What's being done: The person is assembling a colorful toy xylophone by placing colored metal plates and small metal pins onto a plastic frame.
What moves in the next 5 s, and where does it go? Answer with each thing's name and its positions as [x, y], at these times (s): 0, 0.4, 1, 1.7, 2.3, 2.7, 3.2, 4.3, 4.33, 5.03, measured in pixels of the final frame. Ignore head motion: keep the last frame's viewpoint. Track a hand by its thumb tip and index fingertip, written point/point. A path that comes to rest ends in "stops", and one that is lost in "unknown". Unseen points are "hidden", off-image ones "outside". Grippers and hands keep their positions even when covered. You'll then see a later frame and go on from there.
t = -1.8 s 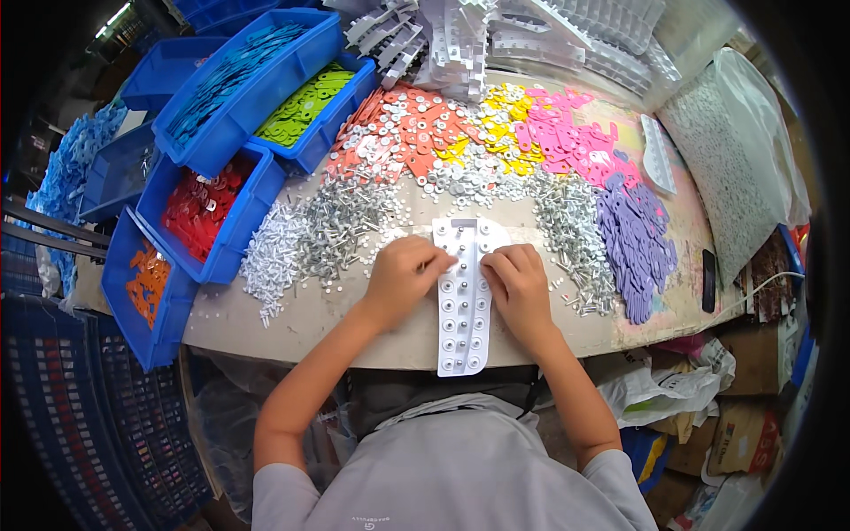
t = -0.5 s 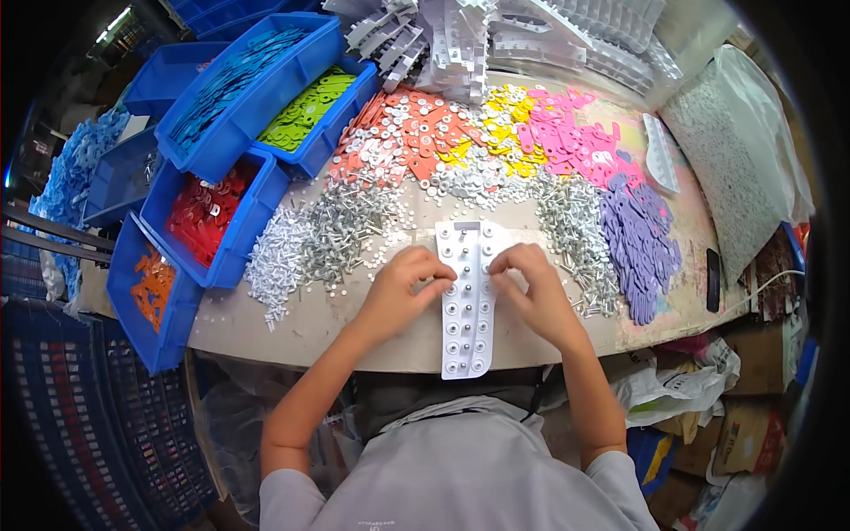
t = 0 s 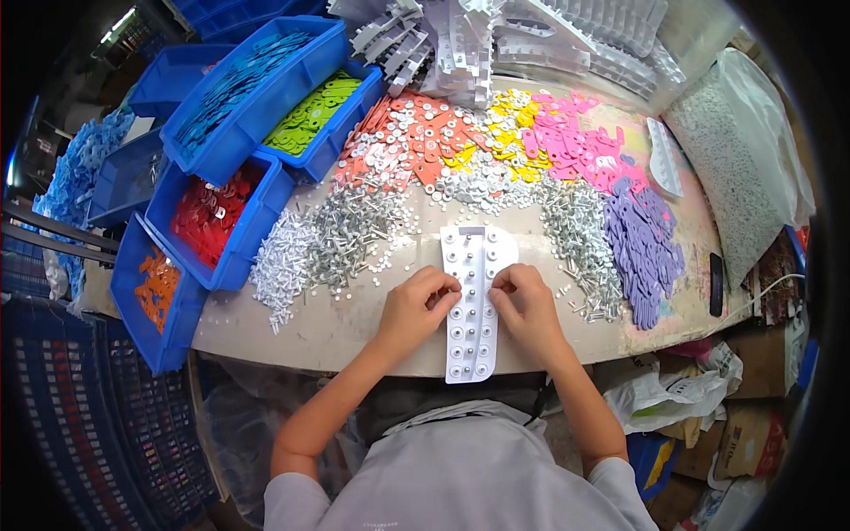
left hand: [456, 296]/[454, 290] [441, 224]/[438, 218] [449, 191]/[448, 184] [454, 316]/[458, 310] [454, 315]/[455, 309] [439, 217]/[438, 212] [448, 197]/[446, 190] [457, 334]/[457, 328] [457, 333]/[457, 327] [430, 201]/[421, 198]
right hand: [494, 295]/[497, 286] [505, 271]/[507, 265] [491, 200]/[494, 197] [500, 309]/[497, 304] [492, 317]/[495, 309] [523, 238]/[524, 233] [489, 206]/[493, 200] [490, 334]/[491, 326] [489, 334]/[491, 327] [527, 254]/[528, 247]

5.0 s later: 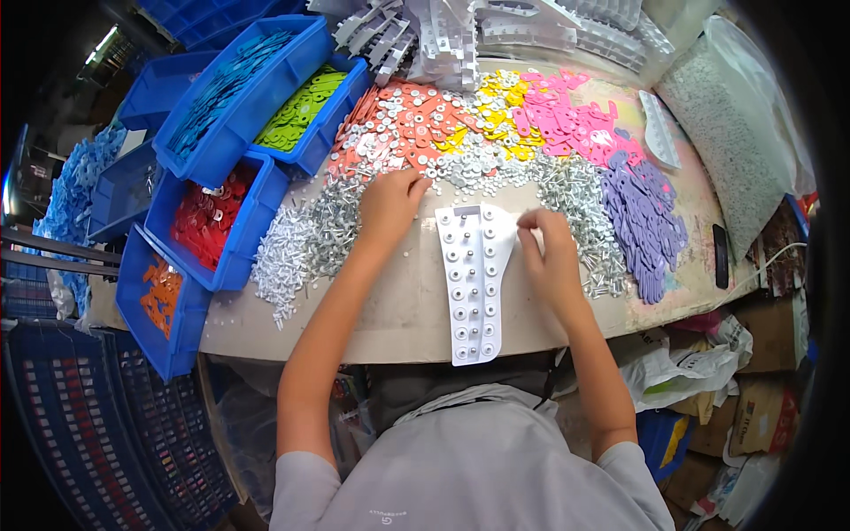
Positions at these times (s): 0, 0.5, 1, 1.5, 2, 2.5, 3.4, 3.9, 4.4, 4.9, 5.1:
left hand: [425, 186]/[417, 184] [434, 181]/[423, 180] [453, 273]/[457, 260] [465, 336]/[464, 330] [464, 336]/[461, 331] [461, 326]/[455, 321] [438, 185]/[437, 178] [458, 357]/[462, 349] [463, 351]/[461, 347] [462, 356]/[460, 344] [340, 304]/[330, 289]
right hand: [526, 232]/[527, 225] [466, 179]/[465, 175] [500, 215]/[502, 206] [494, 330]/[493, 324] [497, 330]/[498, 323] [494, 332]/[497, 323] [497, 163]/[497, 158] [506, 337]/[502, 330] [497, 353]/[498, 347] [495, 346]/[498, 340] [541, 277]/[543, 273]

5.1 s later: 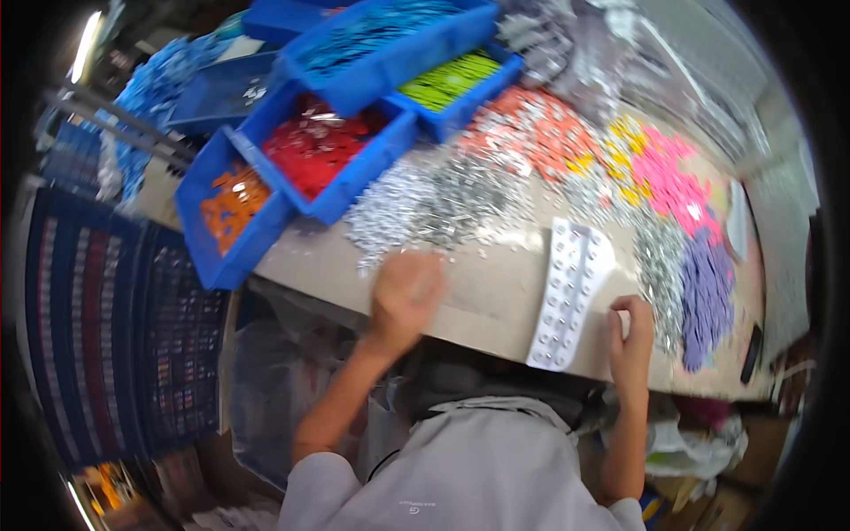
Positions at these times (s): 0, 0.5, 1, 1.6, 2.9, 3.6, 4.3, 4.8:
orange metal plate: hidden hidden hidden [199, 212] [572, 229] [582, 245] [572, 239] [577, 236]
red metal plate: hidden hidden hidden [329, 132] [563, 254] stops
left hand: [437, 276]/[436, 259] [261, 229]/[252, 223] [247, 201]/[245, 215] [224, 202]/[224, 204] [561, 227]/[556, 226] [574, 242]/[568, 230] [567, 232]/[556, 224] [569, 220]/[565, 185]
right hand: [617, 314]/[620, 311] [380, 198]/[380, 181] [368, 175]/[371, 158] [330, 130]/[336, 132] [567, 251]/[589, 226] [566, 252]/[600, 223] stops

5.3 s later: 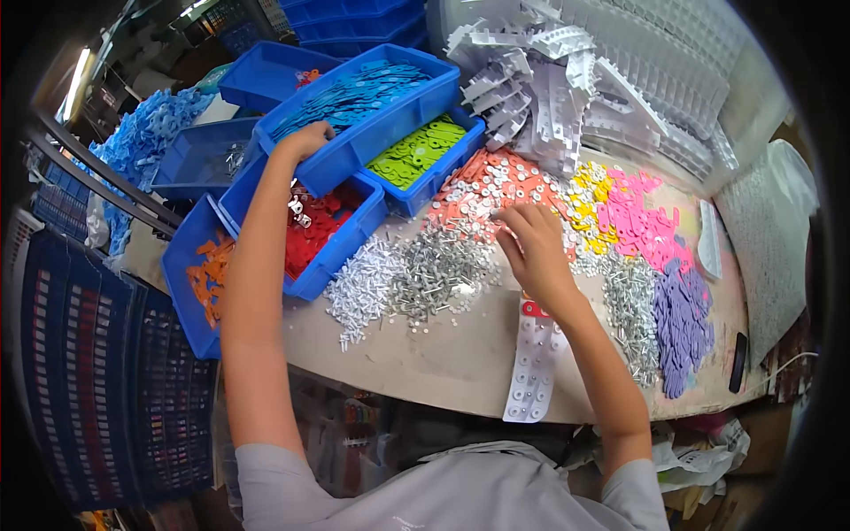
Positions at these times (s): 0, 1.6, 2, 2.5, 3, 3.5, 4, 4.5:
blue metal plate: hidden [496, 230] [553, 326] [548, 326] stops
salmon metal plate: hidden hidden hidden hidden hidden hidden [525, 256] [530, 316]
left hand: [336, 150]/[332, 136] [463, 216]/[462, 209] [532, 325]/[528, 318] [538, 324]/[534, 315] [499, 234]/[509, 230] [502, 230]/[508, 217] [510, 257]/[509, 254] [518, 315]/[516, 313]
right hand: [502, 234]/[497, 218] [551, 345]/[554, 341] [540, 342]/[557, 315] [538, 343]/[562, 313] [591, 268]/[591, 255] [583, 216]/[580, 203] [582, 214]/[585, 210] [597, 218]/[598, 211]

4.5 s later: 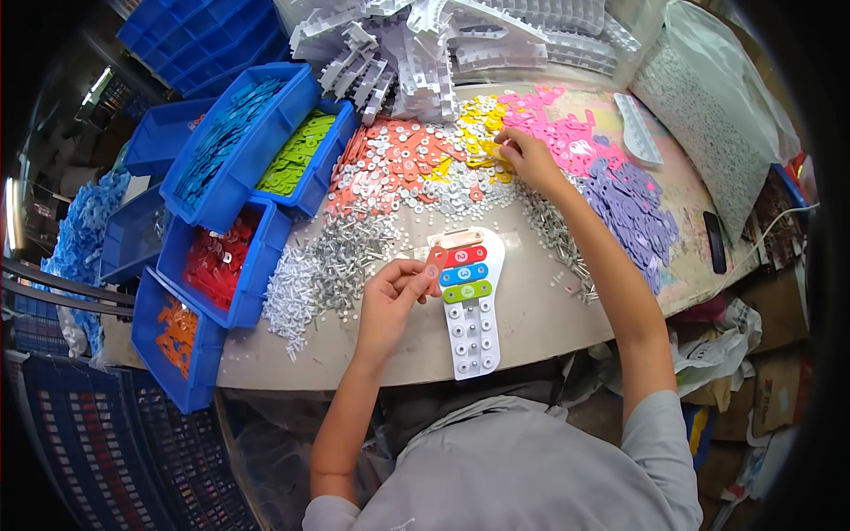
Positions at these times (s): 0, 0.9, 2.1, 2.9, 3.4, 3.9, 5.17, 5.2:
salmon metal plate: [433, 269] [470, 307] stops
yellow metal plate: [497, 149] [508, 313] [471, 321] stops
pink metal plate: hidden hidden [511, 147] [473, 345] [473, 338] stops
left hand: [430, 272]/[431, 271] [466, 311]/[453, 289] [430, 320]/[426, 313] [461, 347]/[439, 318] [455, 367]/[430, 329] [467, 377]/[441, 330] [461, 359]/[440, 324] [462, 359]/[440, 324]
right hand: [500, 149]/[499, 142] [526, 310]/[521, 303] [517, 161]/[519, 150] [493, 341]/[494, 337] [572, 271]/[576, 267] [632, 213]/[635, 206] [487, 349]/[503, 339] [489, 350]/[506, 339]

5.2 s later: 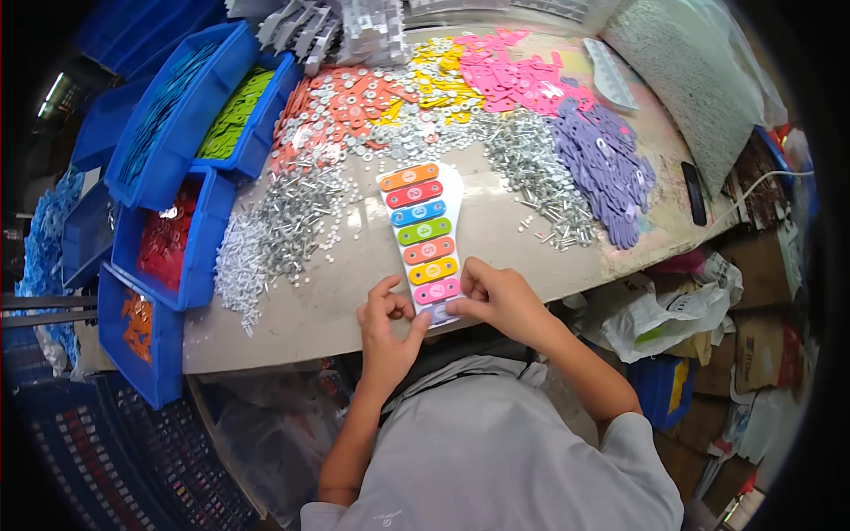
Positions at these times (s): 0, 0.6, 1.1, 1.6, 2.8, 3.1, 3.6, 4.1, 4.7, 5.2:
left hand: [426, 316]/[399, 279] [403, 305]/[389, 284] [261, 288]/[258, 284] [267, 289]/[263, 283] [385, 172]/[391, 176] [396, 171]/[388, 178] [403, 172]/[398, 184] [258, 205]/[256, 204] [254, 222]/[249, 226] [282, 223]/[289, 218]
right hand: [455, 305]/[473, 292] [575, 194]/[577, 189] [573, 193]/[576, 190] [475, 225]/[476, 218] [427, 170]/[452, 176] [426, 173]/[451, 179] [430, 171]/[451, 181] [574, 170]/[578, 167] [568, 183]/[571, 177] [559, 182]/[563, 181]

